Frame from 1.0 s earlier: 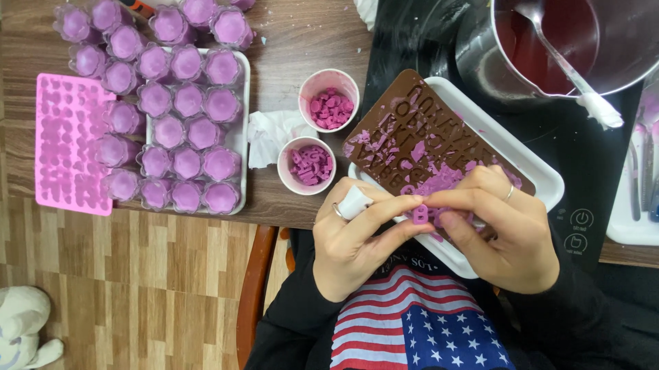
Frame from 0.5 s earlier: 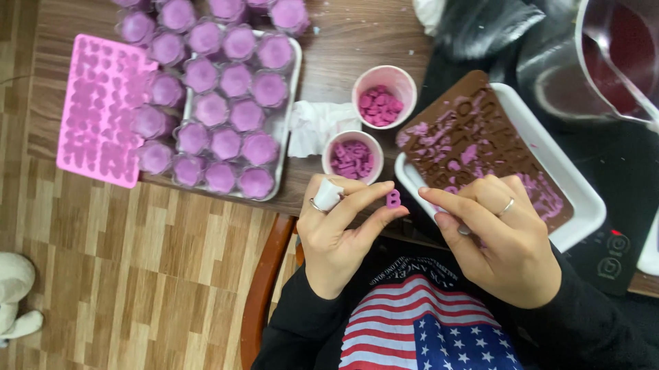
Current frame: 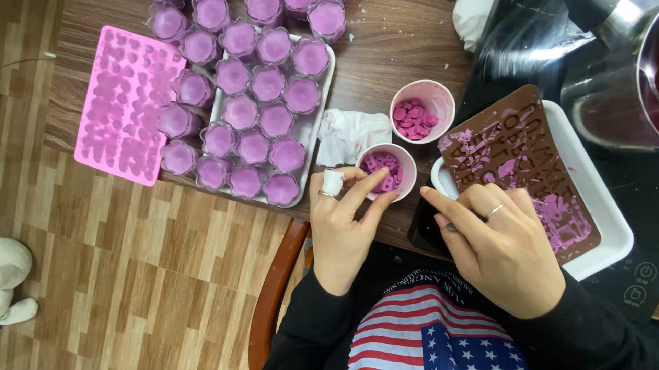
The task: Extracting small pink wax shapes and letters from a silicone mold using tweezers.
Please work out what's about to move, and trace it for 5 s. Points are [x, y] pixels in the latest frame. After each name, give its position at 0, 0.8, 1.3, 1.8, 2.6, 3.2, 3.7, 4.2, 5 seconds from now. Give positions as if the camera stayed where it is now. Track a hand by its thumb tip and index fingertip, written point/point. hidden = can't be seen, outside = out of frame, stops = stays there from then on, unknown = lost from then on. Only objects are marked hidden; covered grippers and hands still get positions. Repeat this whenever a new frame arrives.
brown silicone alphabet mold: [520, 173] [500, 176] [505, 179] [498, 166] [509, 172] [507, 176] [510, 177] [514, 177] [518, 174]
small curved pink wax letter: hidden hidden hidden hidden hidden hidden [489, 207] [493, 208] [505, 200]
metal tweezers: [452, 227] hidden hidden [528, 216] [528, 225] [528, 232] [526, 234] hidden hidden
left hand: [392, 195]/[383, 171] [478, 226]/[459, 208] [474, 206]/[445, 199] [463, 191]/[437, 163] [477, 201]/[465, 179] [478, 205]/[469, 185] [480, 205]/[472, 188] [478, 208]/[473, 190] [473, 205]/[466, 183]
right hand: [441, 224]/[424, 192] [515, 214]/[516, 196] [522, 209]/[529, 188] [509, 205]/[511, 184] [493, 213]/[503, 187] [490, 214]/[503, 191] [491, 218]/[498, 194] [486, 218]/[503, 199] [497, 217]/[519, 198]

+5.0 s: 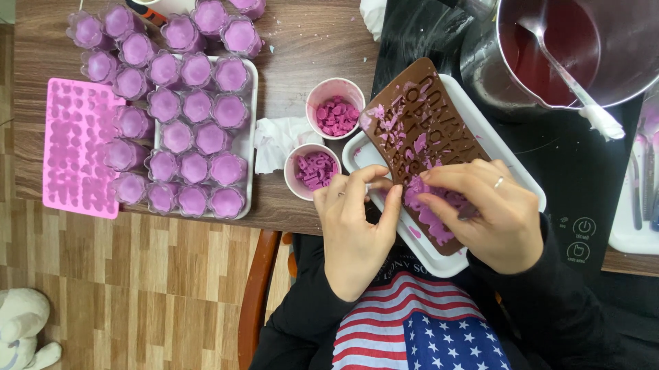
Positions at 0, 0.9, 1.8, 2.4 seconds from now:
small curved pink wax letter: [423, 182] [435, 206] [429, 207] [422, 200]
left hand: [399, 191]/[386, 171] [430, 220]/[435, 193] [438, 222]/[423, 192] [430, 215]/[414, 185]
right hand: [421, 199]/[433, 178] [451, 208]/[457, 189] [452, 196]/[458, 178] [440, 198]/[432, 184]

